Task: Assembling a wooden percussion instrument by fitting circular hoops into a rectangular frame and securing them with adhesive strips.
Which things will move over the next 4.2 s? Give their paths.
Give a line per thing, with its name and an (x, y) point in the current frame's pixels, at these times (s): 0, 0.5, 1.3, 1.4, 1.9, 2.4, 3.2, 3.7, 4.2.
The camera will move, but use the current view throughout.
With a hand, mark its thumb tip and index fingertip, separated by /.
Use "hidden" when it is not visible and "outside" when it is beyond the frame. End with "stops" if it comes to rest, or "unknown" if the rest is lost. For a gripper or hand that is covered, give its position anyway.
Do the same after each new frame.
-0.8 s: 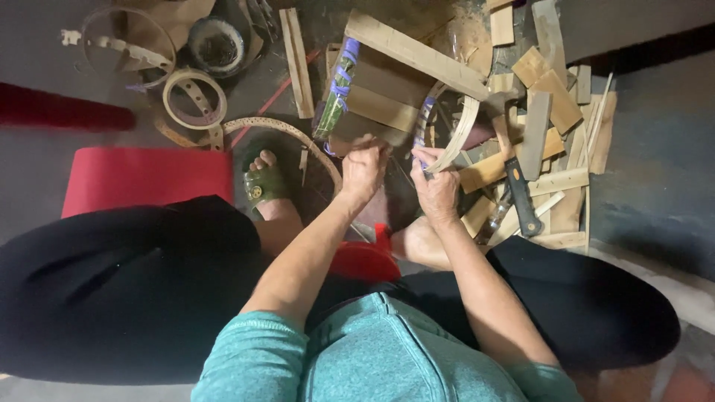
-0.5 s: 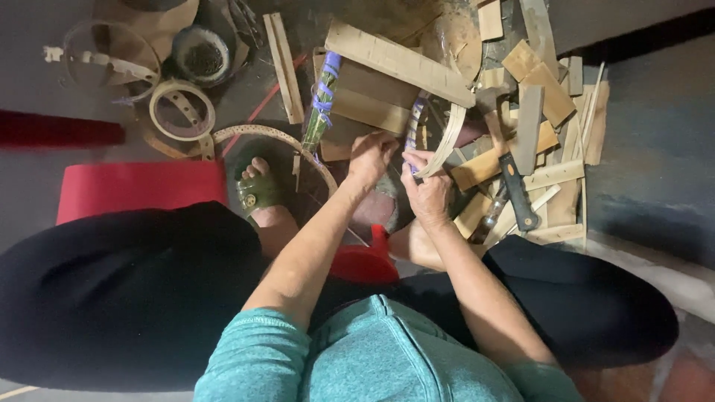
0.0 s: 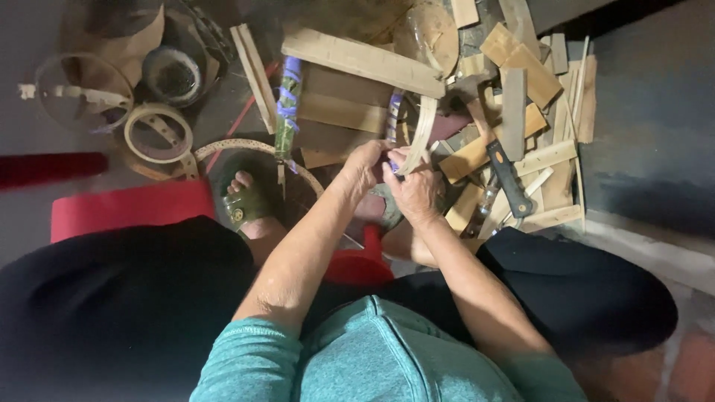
wooden frame with hoops and purple-wrapped bars: (357, 94) (348, 95) (362, 110) (362, 113) (364, 120) (371, 114) stops
hammer with black grip: (492, 147) (488, 148) (488, 126) (486, 138) (463, 171) (467, 171) (470, 172) (473, 175) (487, 158)
right hand: (383, 165)/(387, 155) (460, 139)/(462, 123) (477, 128)/(479, 140) (472, 137)/(479, 155) (456, 166)/(460, 180) (459, 168)/(464, 178) (457, 169)/(458, 176) (457, 173)/(461, 182) (479, 156)/(479, 164)

